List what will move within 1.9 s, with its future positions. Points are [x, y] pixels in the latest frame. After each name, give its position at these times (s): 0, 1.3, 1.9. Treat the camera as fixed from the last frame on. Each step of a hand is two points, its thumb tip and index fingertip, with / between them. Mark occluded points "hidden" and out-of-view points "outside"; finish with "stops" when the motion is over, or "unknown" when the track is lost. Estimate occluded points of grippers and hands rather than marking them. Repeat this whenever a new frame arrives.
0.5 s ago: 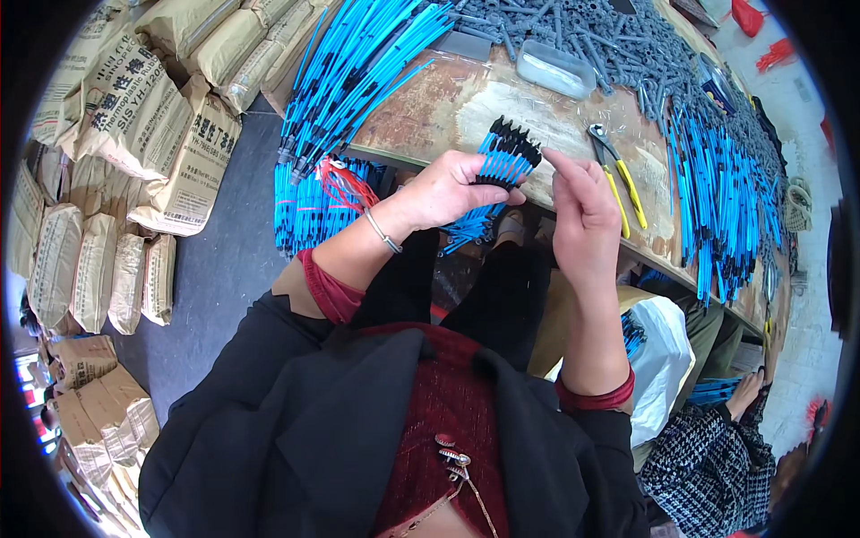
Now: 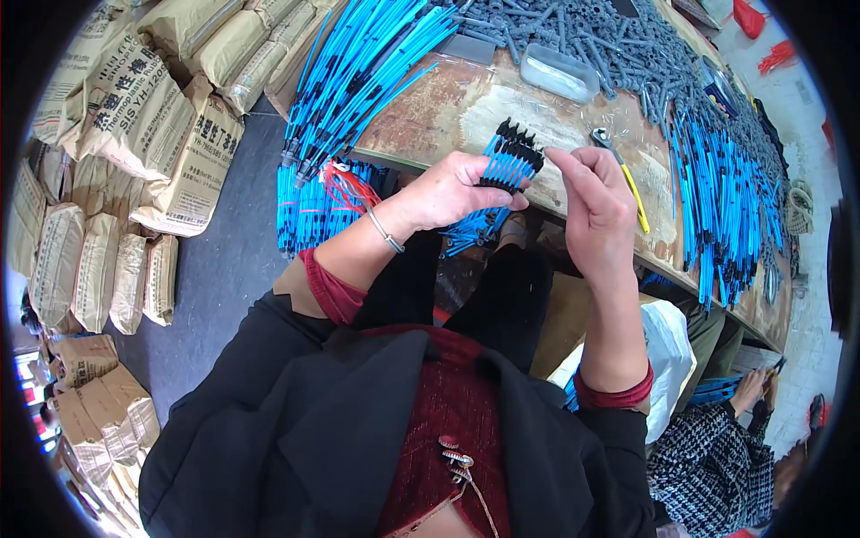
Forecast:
right hand: [571, 177]/[553, 152] [563, 172]/[552, 155] [554, 170]/[546, 158]

